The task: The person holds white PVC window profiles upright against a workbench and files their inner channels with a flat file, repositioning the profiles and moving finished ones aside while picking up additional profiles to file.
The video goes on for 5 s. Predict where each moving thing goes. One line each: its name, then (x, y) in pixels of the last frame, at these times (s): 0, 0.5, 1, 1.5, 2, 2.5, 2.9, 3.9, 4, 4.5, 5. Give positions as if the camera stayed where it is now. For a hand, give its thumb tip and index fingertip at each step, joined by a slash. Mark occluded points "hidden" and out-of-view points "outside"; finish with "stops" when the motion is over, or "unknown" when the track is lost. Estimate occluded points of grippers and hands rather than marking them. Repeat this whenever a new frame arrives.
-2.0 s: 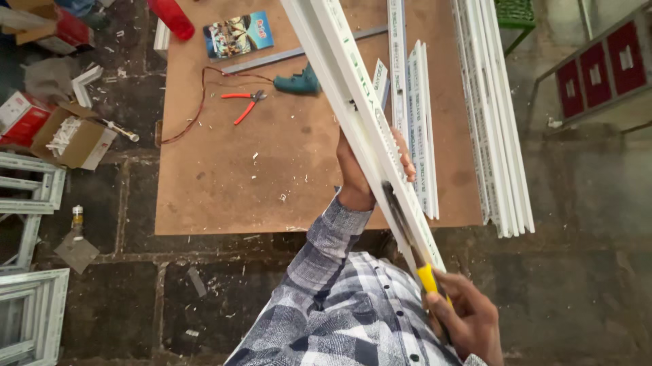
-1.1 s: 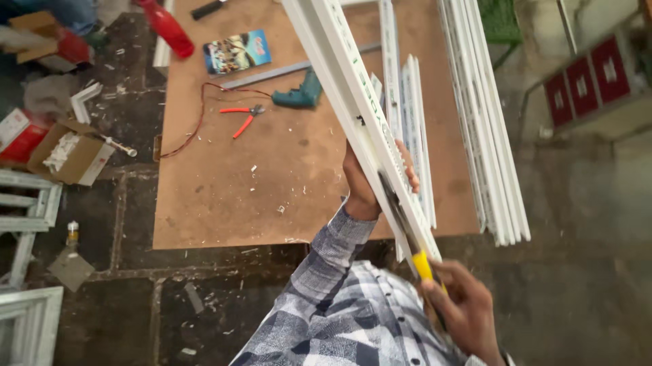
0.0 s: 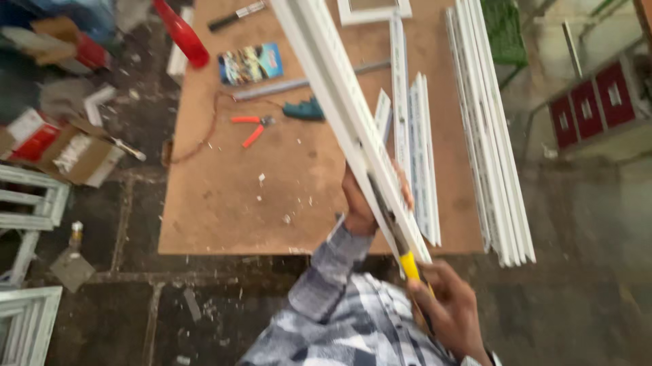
white PVC window profile: (362, 140) (356, 139) (349, 136) (349, 134) (357, 137) (356, 143) (355, 146) (343, 136) (344, 136) (357, 140) (358, 145)
flat file with yellow and black handle: (402, 247) (402, 247) (395, 235) (391, 227) (399, 218) (404, 225) (388, 225) (395, 250) (395, 254) (398, 229) (394, 231)
left hand: (355, 150)/(393, 166) (343, 152)/(384, 175) (335, 145)/(379, 170) (332, 143)/(379, 166) (335, 148)/(384, 164) (334, 153)/(384, 170) (332, 161)/(380, 168) (322, 152)/(363, 155) (322, 151)/(364, 154) (335, 155)/(367, 153) (337, 162)/(371, 163)
right hand: (412, 282)/(414, 266) (413, 280)/(414, 262) (407, 267)/(408, 249) (405, 259)/(404, 240) (415, 249)/(410, 233) (419, 255)/(413, 238) (400, 256)/(396, 240) (398, 286)/(404, 267) (406, 281)/(407, 261) (400, 260)/(409, 227) (394, 256)/(406, 226)

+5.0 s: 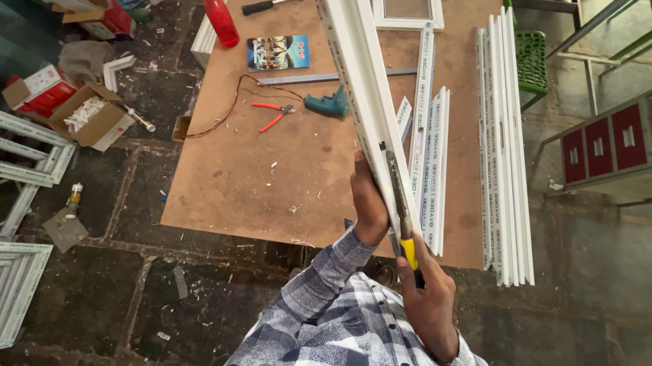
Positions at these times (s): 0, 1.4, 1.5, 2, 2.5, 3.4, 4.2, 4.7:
white PVC window profile: (380, 143) (392, 157) (391, 155) (388, 151) (397, 153) (393, 154) (364, 128) (364, 127)
flat file with yellow and black handle: (404, 232) (423, 238) (422, 236) (424, 260) (422, 243) (420, 231) (457, 277) (419, 268)
left hand: (357, 157)/(390, 163) (370, 173)/(401, 180) (367, 168)/(399, 171) (364, 167)/(398, 168) (374, 166)/(407, 166) (366, 163)/(402, 167) (337, 135)/(370, 135) (339, 138)/(374, 143)
right hand: (401, 257)/(417, 229) (421, 270)/(437, 250) (421, 269)/(436, 252) (425, 297)/(429, 282) (416, 270)/(435, 255) (416, 264)/(433, 242) (448, 315)/(451, 289) (420, 301)/(433, 273)

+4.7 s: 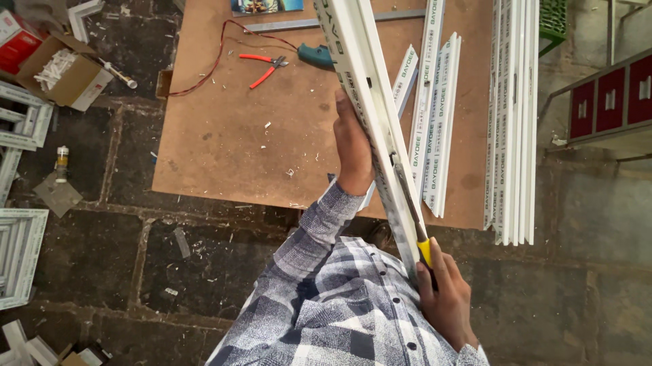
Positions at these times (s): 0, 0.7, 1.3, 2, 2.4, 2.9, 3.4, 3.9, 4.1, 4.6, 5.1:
white PVC window profile: (366, 85) (370, 97) (381, 93) (386, 87) (348, 102) (364, 106) (379, 121) (366, 116) (366, 119) (354, 125) (350, 131)
flat file with yellow and black handle: (420, 233) (417, 225) (420, 220) (426, 216) (454, 243) (428, 253) (424, 245) (422, 253) (420, 249) (416, 258) (404, 252)
left hand: (338, 99)/(376, 103) (336, 104)/(374, 116) (351, 100)/(385, 122) (357, 96)/(397, 101) (372, 120)/(372, 132) (379, 126)/(384, 135) (389, 129)/(395, 152) (369, 106)/(380, 146) (373, 125)/(382, 149) (359, 104)/(373, 155) (355, 109)/(371, 157)
right hand: (420, 265)/(434, 238) (416, 256)/(428, 229) (419, 249)/(431, 223) (424, 251)/(436, 223) (457, 273)/(448, 248) (438, 281)/(442, 253) (432, 273)/(436, 247) (431, 278)/(435, 251) (429, 277)/(433, 250) (423, 280)/(426, 253) (412, 274)/(408, 249)

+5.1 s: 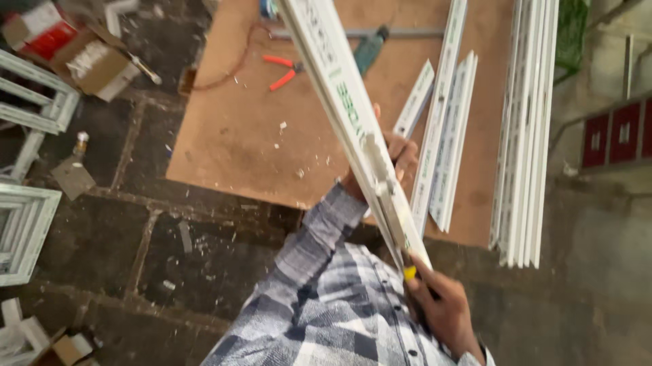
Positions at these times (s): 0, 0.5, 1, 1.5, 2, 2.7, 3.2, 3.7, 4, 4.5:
white PVC window profile: (364, 132) (378, 140) (373, 126) (375, 131) (374, 130) (376, 146) (377, 149) (390, 150) (388, 151) (387, 159)
flat file with yellow and black handle: (406, 259) (412, 249) (412, 253) (411, 250) (409, 258) (406, 254) (399, 241) (440, 182) (429, 149) (414, 141)
left hand: (371, 112)/(382, 159) (385, 116)/(392, 163) (384, 106)/(389, 151) (384, 108)/(390, 155) (382, 108)/(388, 157) (390, 127)/(392, 173) (388, 130)/(390, 175) (412, 158)/(398, 183) (401, 167)/(434, 163) (396, 156)/(411, 175)
right hand: (413, 281)/(410, 256) (416, 273)/(417, 247) (418, 274)/(415, 249) (417, 274)/(414, 246) (414, 280)/(411, 252) (409, 276)/(409, 248) (405, 264)/(402, 236) (408, 199)/(442, 179) (400, 165)/(434, 146) (398, 162)/(424, 137)

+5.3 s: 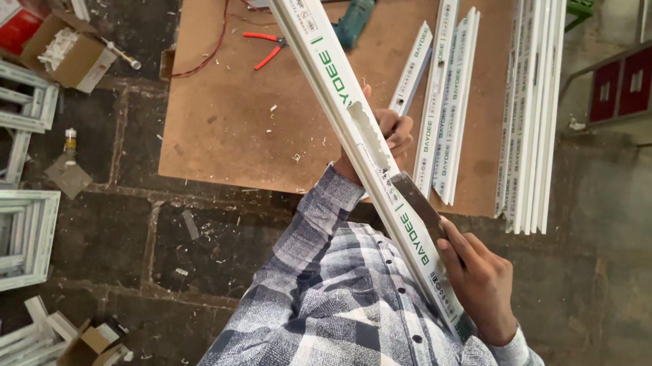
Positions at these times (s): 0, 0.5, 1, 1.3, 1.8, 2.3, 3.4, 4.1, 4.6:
white PVC window profile: (354, 103) (366, 118) (383, 135) (379, 135) (373, 125) (381, 130) (380, 131) (378, 147) (386, 152)
flat file with yellow and black handle: (444, 236) (451, 231) (439, 210) (442, 219) (451, 243) (448, 224) (479, 244) (496, 264) (599, 228)
left hand: (361, 89)/(370, 137) (375, 95)/(380, 147) (396, 116)/(392, 161) (398, 109)/(395, 162) (389, 99)/(390, 151) (397, 103)/(396, 157) (392, 105)/(394, 157) (395, 109)/(396, 167) (403, 109)/(403, 169)
right hand: (442, 242)/(444, 219) (450, 246)/(454, 224) (436, 221)/(440, 201) (438, 227)/(443, 208) (450, 254)/(454, 235) (444, 230)/(448, 212) (476, 256)/(480, 237) (505, 285)/(511, 260) (566, 243)/(592, 233)

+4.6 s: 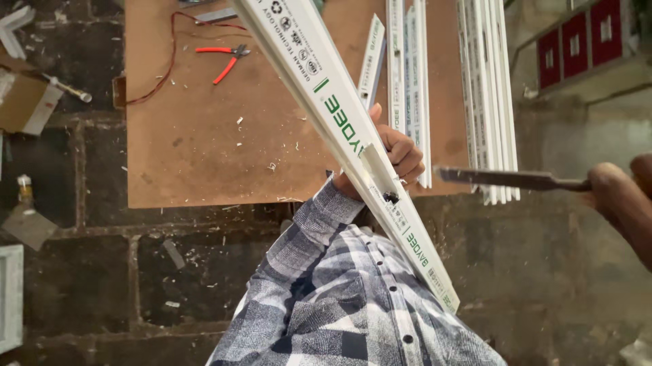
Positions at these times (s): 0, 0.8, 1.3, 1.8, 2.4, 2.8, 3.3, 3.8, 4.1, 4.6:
white PVC window profile: (362, 146) (370, 169) (381, 163) (384, 167) (367, 165) (356, 162) (346, 148) (352, 128) (356, 129) (357, 130)
flat file with yellow and black handle: (570, 185) (502, 186) (497, 195) (487, 189) (481, 208) (469, 215) (412, 230) (419, 204) (404, 199) (431, 168)
left hand: (371, 102)/(380, 161) (387, 114)/(388, 179) (385, 135)/(398, 156) (406, 112)/(393, 174) (402, 117)/(386, 173) (394, 116)/(379, 168) (381, 104)/(371, 156) (378, 96)/(374, 142) (381, 95)/(377, 143) (379, 104)/(378, 148)
right hand: (544, 205)/(565, 191) (521, 197)/(558, 165) (519, 213)/(568, 178) (506, 207)/(532, 169) (492, 222)/(506, 202) (477, 228)/(488, 217) (413, 217)/(417, 245) (399, 203)/(402, 190) (399, 202)/(393, 182) (412, 160)/(423, 147)

